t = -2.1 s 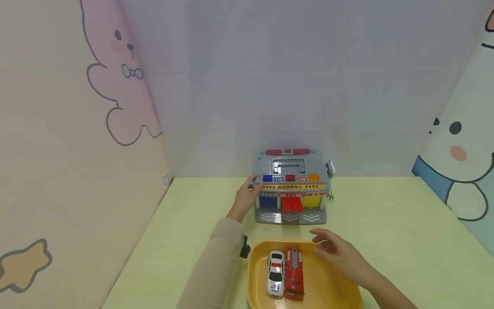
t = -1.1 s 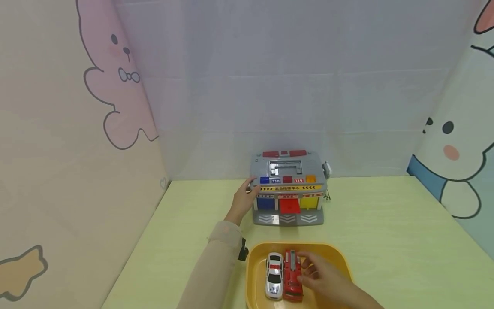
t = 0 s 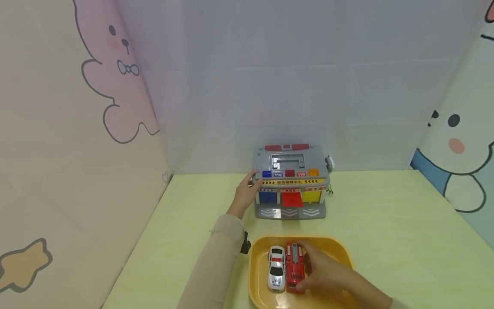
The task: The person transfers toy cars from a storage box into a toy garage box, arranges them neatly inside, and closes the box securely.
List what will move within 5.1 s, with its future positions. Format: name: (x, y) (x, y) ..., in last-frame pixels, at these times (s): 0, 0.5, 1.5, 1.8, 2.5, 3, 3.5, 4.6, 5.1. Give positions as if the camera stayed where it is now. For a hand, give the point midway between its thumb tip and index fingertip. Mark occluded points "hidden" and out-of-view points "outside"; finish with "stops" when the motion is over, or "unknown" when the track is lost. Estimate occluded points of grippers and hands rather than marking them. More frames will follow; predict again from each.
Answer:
red toy fire truck: (295, 267) (296, 269) (301, 270) (301, 269) (313, 246) (316, 229) (317, 223) (310, 216) (304, 218)
right hand: (292, 264) (293, 266) (299, 267) (301, 265) (313, 241) (317, 223) (317, 217) (309, 209) (303, 211)

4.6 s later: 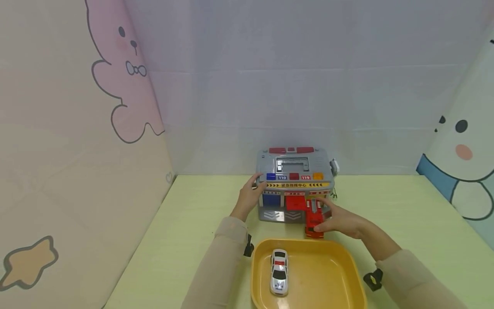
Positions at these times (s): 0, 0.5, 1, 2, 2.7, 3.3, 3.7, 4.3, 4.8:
red toy fire truck: (314, 219) (308, 221) (301, 223) (297, 219) (295, 216) hidden hidden hidden hidden
right hand: (313, 212) (307, 214) (300, 216) (299, 211) (301, 216) (299, 217) (300, 215) (302, 211) (309, 202)

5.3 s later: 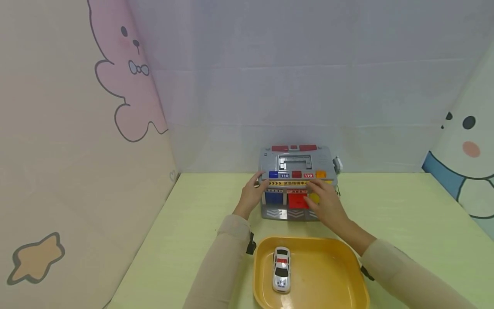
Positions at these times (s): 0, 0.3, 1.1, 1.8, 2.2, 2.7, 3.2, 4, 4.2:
right hand: (304, 192) (303, 190) (304, 190) (303, 188) (303, 188) (303, 189) (303, 188) (316, 180) (319, 178)

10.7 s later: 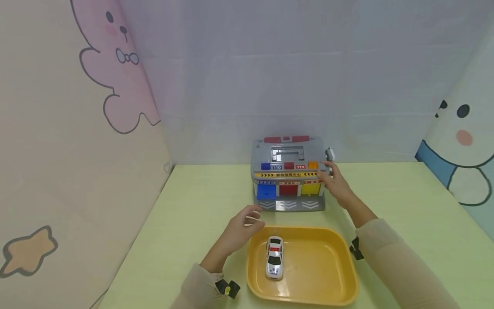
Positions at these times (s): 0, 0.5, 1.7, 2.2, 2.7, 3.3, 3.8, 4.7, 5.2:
white toy police car: (275, 257) (275, 257) (275, 258) (276, 259) (277, 262) (280, 265) (283, 263) (280, 248) (272, 236)
left hand: (262, 216) (274, 241) (275, 252) (277, 254) (277, 257) (282, 258) (286, 257) (280, 238) (271, 226)

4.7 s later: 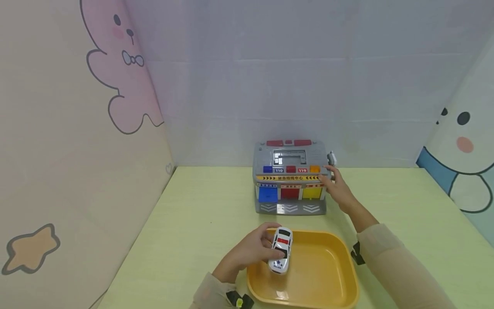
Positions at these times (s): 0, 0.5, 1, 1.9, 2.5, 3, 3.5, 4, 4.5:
white toy police car: (281, 250) (273, 238) (264, 228) (264, 215) (268, 213) (268, 212) (268, 208) (268, 206) hidden
left hand: (281, 241) (272, 228) (263, 219) (262, 207) (268, 204) (263, 202) (262, 204) (260, 202) (260, 198)

